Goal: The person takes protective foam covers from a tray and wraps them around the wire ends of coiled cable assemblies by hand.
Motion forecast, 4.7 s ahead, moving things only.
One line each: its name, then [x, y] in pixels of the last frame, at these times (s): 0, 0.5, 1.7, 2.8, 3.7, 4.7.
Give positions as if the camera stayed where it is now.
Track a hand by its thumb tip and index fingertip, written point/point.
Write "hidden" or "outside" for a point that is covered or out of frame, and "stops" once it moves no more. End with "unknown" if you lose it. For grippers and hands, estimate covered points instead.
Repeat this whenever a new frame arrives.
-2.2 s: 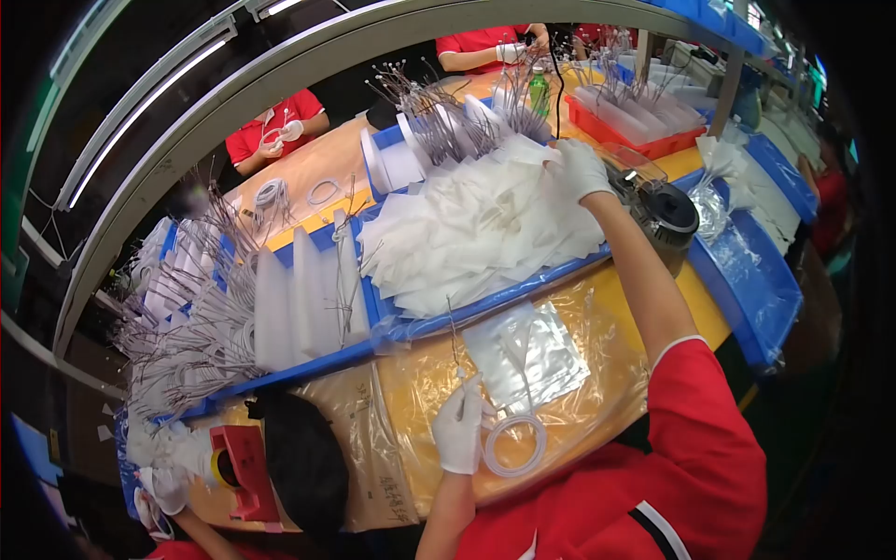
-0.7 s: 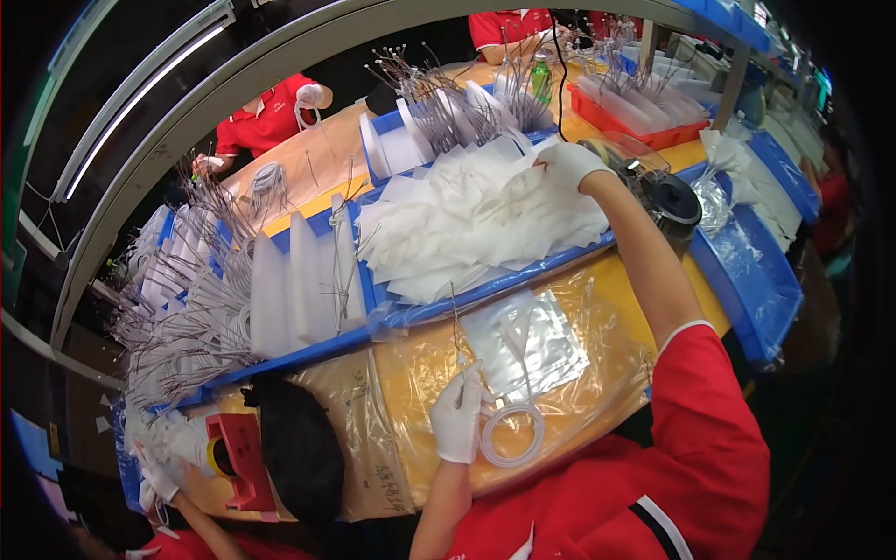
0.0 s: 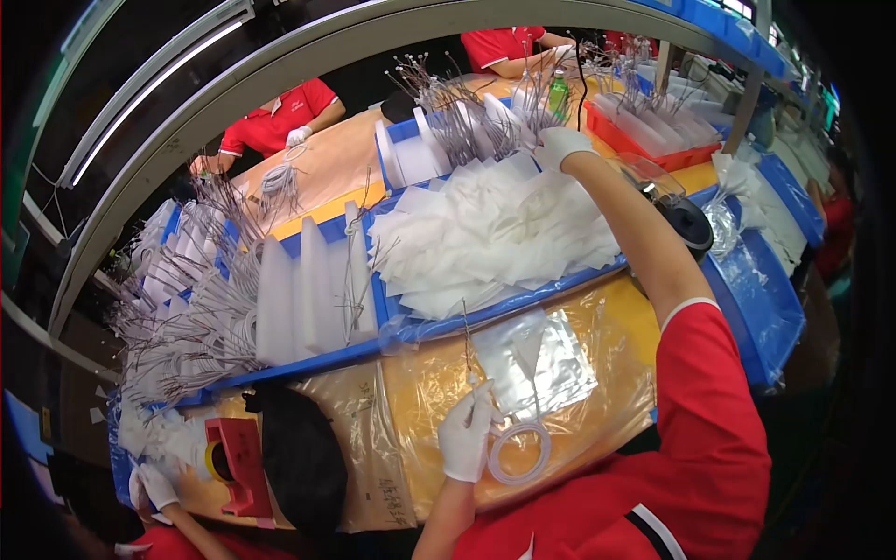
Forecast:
coiled white cable: [518, 452] [517, 453] [521, 459] [547, 450] [534, 449] [550, 450]
white foam cover: hidden hidden [548, 332] [601, 274] [523, 342] [539, 337]
left hand: [485, 397]/[489, 384] [488, 397]/[491, 383] [491, 404]/[499, 392] [543, 407]/[540, 384] [500, 386]/[511, 381] [512, 379]/[520, 377]
right hand: [540, 152]/[545, 148] [551, 151]/[552, 150] [565, 317]/[572, 311] [605, 283]/[613, 291] [551, 382]/[549, 367] [532, 373]/[535, 359]

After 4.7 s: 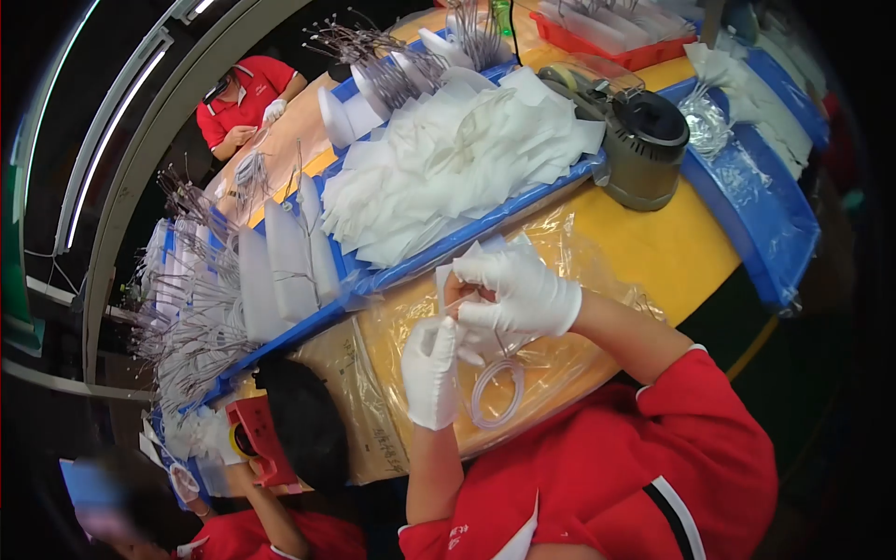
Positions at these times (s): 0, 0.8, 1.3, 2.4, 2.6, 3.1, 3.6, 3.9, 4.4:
coiled white cable: [497, 393] [493, 390] [482, 391] [482, 393] [485, 389] [432, 364] [434, 355] stops
white foam cover: [465, 273] [423, 284] [432, 267] [447, 276] [450, 279] [282, 320] [287, 305] stops
left hand: [441, 321]/[458, 316] [427, 327]/[429, 316] [433, 315]/[439, 301] [469, 327]/[424, 292] [484, 378]/[477, 366] [395, 357]/[408, 355] [394, 346]/[412, 344] stops
right hand: [457, 313]/[460, 298] [634, 144]/[628, 146] [469, 308]/[463, 303] [448, 293]/[440, 289] [454, 277]/[441, 269] [512, 244]/[529, 238] [512, 244]/[509, 241] [510, 244]/[511, 241] [502, 256]/[504, 258]

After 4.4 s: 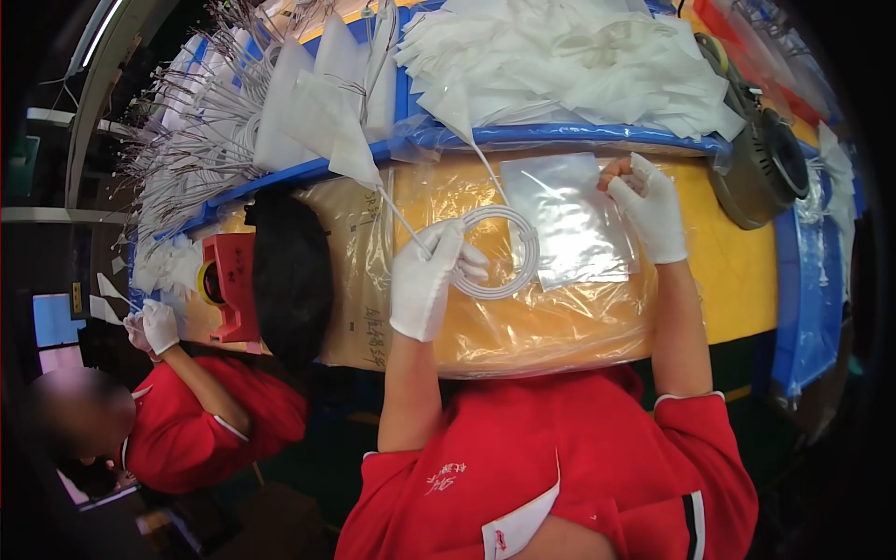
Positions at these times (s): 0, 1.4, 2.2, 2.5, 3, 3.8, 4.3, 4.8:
coiled white cable: [494, 252] [531, 209] [578, 211] [573, 234] [585, 271] [524, 224] stops
white foam cover: [332, 125] [280, 75] [341, 96] [410, 12] [466, 88] [371, 101] [371, 105] [386, 98]
small clear plastic bag: [568, 220] [571, 222] [574, 229] [567, 235] [561, 259] [514, 220] [512, 225] [519, 228]
left hand: [455, 225]/[468, 224] [499, 202]/[506, 187] [531, 239]/[531, 229] [530, 258]/[523, 264] [521, 250]/[530, 233] [470, 195]/[498, 188] [469, 194]/[500, 194] [476, 196]/[507, 196]
right hand: [607, 178]/[606, 182] [593, 219]/[590, 195] [612, 192]/[597, 186] [608, 203]/[581, 202] [612, 196]/[599, 196] [805, 205]/[807, 197] [793, 195]/[794, 184] [777, 169]/[765, 167]

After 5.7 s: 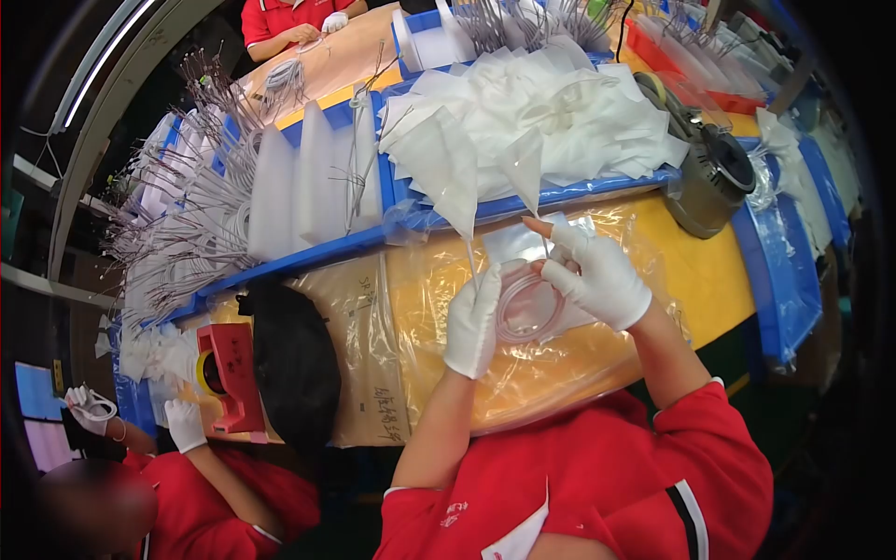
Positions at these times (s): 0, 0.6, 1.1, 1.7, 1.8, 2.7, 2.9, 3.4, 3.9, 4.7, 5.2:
coiled white cable: [526, 304] [527, 305] [549, 293] [604, 231] [691, 185] [763, 184] stops
white foam cover: [438, 165] [453, 164] [506, 172] [552, 64] [772, 69] hidden hidden [783, 136] stops
small clear plastic bag: [526, 300] [527, 301] [549, 291] [596, 236] [692, 182] [763, 184] stops
coiled white cable: hidden hidden hidden hidden hidden [356, 203] [356, 203] [355, 181] [310, 246] [458, 399] [462, 405]
left hand: [492, 268]/[516, 265] [502, 277]/[505, 269] [521, 288]/[521, 283] [498, 274]/[501, 260] [493, 274]/[495, 257] [432, 275]/[424, 254] [367, 246]/[354, 230] [358, 192]/[358, 189] [260, 216]/[263, 218] [388, 365]/[394, 357] [434, 347]/[428, 347]
right hand: [548, 264]/[539, 247] [542, 271]/[541, 264] [579, 264]/[574, 257] [661, 238]/[651, 226] [741, 212]/[735, 200] [767, 214]/[778, 201] [761, 219]/[772, 207] [754, 222]/[767, 209] [748, 220]/[762, 205] [750, 221]/[767, 209] [752, 222]/[769, 211]

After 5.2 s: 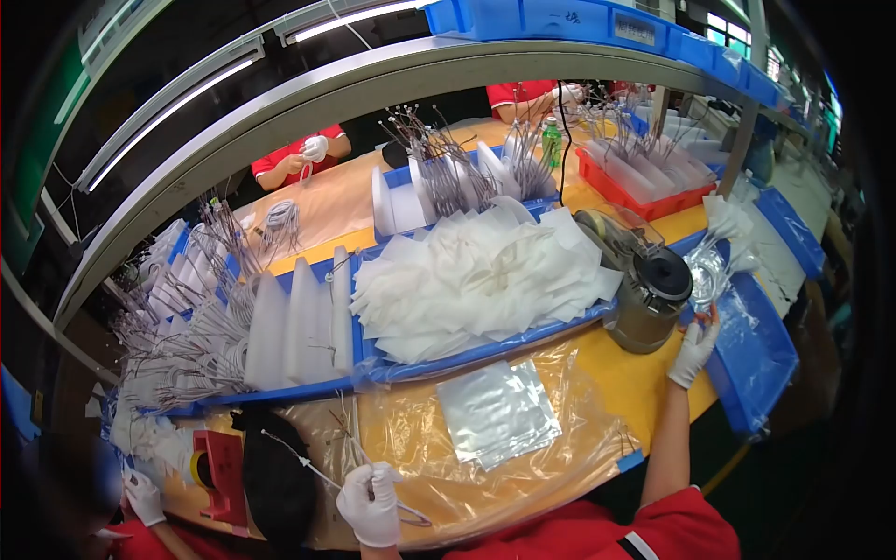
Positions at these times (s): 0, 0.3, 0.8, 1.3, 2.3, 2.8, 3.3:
coiled white cable: [403, 512] [420, 515] [441, 518] [451, 509] hidden hidden hidden
left hand: [381, 470]/[379, 470] [421, 466]/[414, 463] [456, 479]/[450, 478] [473, 491]/[465, 454] unknown
right hand: [695, 321]/[712, 303] [625, 344]/[624, 329] [461, 475]/[445, 456] [473, 447]/[469, 452] [479, 438]/[478, 444] [510, 400]/[498, 388] [597, 419]/[596, 413]

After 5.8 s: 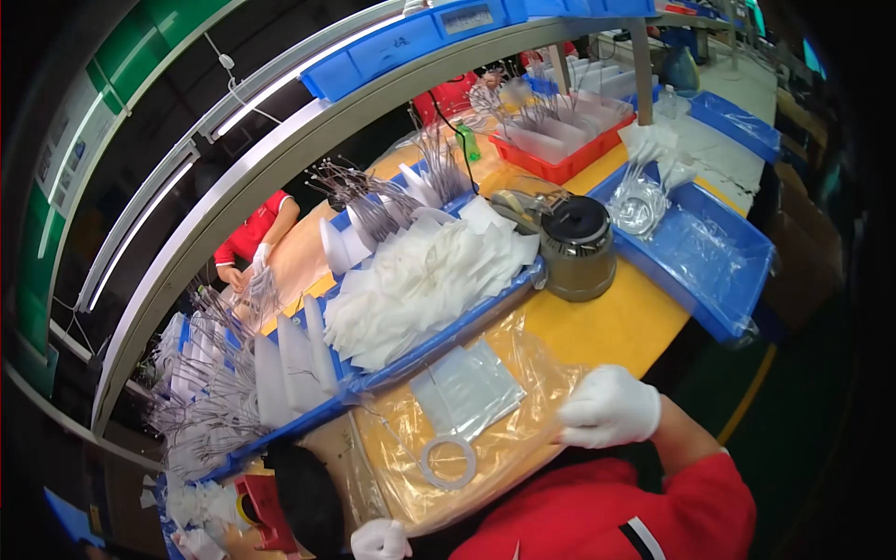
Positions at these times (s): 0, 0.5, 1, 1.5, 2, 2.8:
left hand: [393, 529]/[405, 553] [487, 507]/[459, 524] [374, 504]/[390, 511] [754, 536]/[750, 514] [731, 559]/[727, 536] [731, 557]/[722, 533]
right hand: [568, 439]/[593, 432] [487, 455]/[518, 429] [572, 392]/[576, 377] [406, 421]/[384, 406] [439, 388]/[433, 360] [417, 374]/[411, 352]

